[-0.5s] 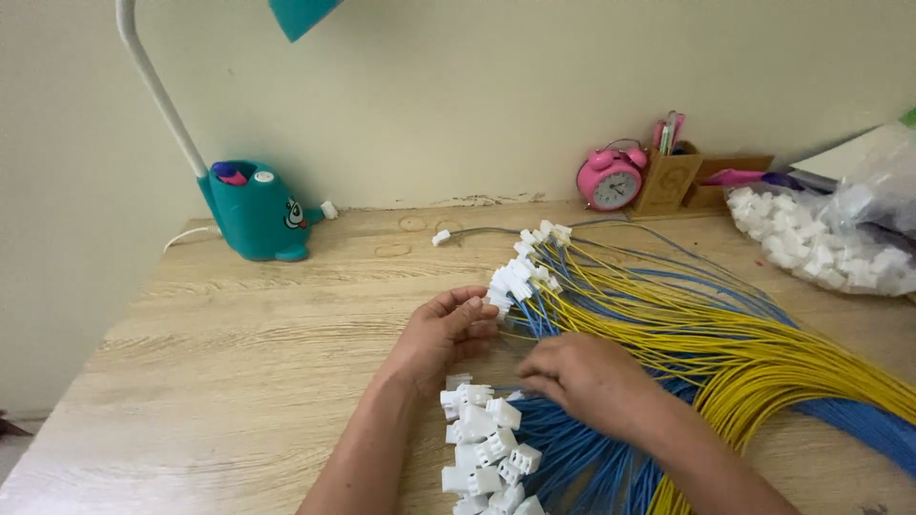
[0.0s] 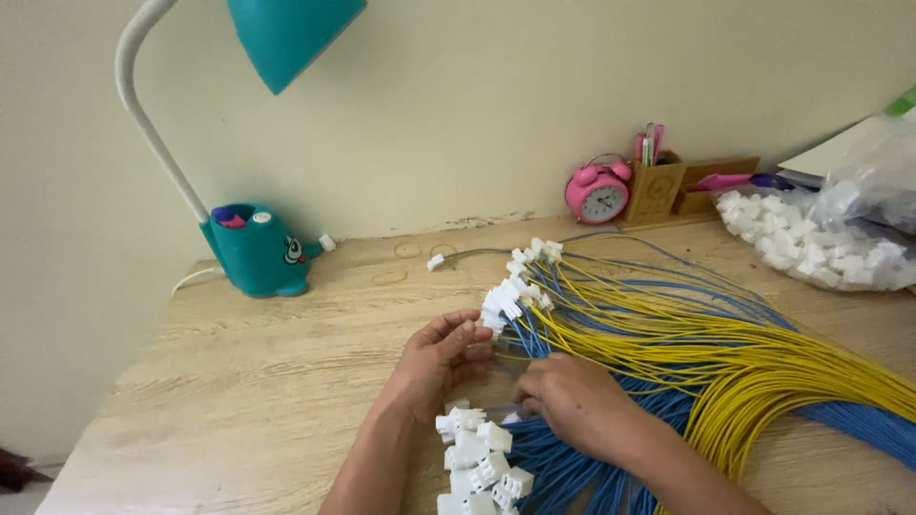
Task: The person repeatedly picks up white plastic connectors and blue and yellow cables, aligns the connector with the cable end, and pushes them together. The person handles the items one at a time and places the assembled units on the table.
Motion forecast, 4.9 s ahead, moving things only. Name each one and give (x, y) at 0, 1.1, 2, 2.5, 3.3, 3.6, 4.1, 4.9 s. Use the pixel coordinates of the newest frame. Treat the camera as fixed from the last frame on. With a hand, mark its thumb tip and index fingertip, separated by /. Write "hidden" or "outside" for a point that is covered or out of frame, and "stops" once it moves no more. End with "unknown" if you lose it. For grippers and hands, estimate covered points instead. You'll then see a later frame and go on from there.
yellow wire: hidden hidden outside outside (533, 336) stops
left hand: (472, 323)/(478, 316) (481, 330)/(484, 303) (479, 332)/(483, 307) (483, 336)/(486, 309) stops
right hand: (521, 408)/(521, 411) (563, 348)/(553, 339) outside outside (538, 338)/(536, 330) (544, 343)/(538, 335) (546, 334)/(547, 346) (545, 341)/(543, 343)

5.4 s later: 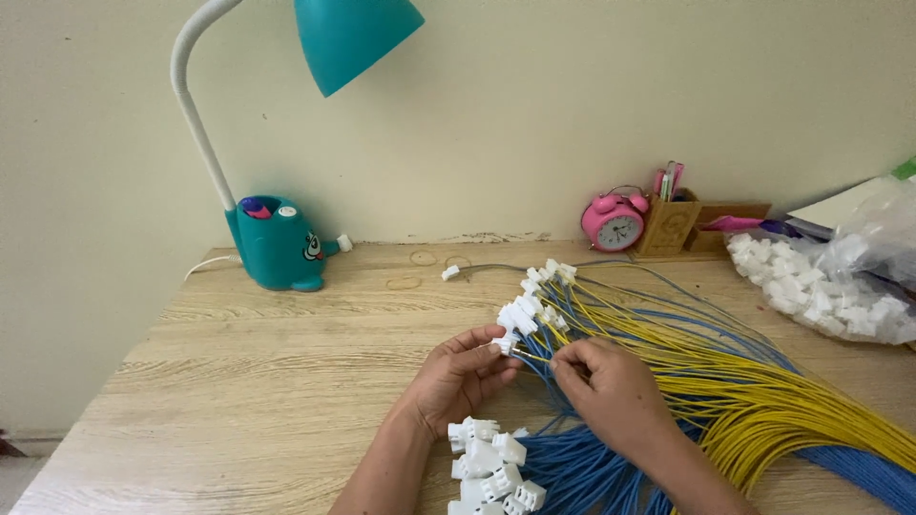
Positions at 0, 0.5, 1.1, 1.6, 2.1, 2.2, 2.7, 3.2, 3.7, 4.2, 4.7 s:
white connector with blue wire: (505, 343) (505, 344) (506, 348) (511, 353) (515, 356) (512, 354) (511, 350) (510, 350) (515, 345) (571, 309) (554, 314)
yellow wire: (545, 359) (545, 362) (537, 359) (535, 359) (535, 362) (533, 360) (535, 357) (534, 362) (535, 354) (587, 319) hidden
right hand: (556, 361)/(557, 376) (558, 368)/(562, 384) (548, 362)/(559, 372) (543, 360)/(545, 372) (534, 363)/(545, 376) (532, 360)/(535, 372) (543, 358)/(544, 372) (539, 363)/(540, 374) (541, 354)/(537, 362) (588, 322)/(596, 335) (550, 389)/(545, 358)

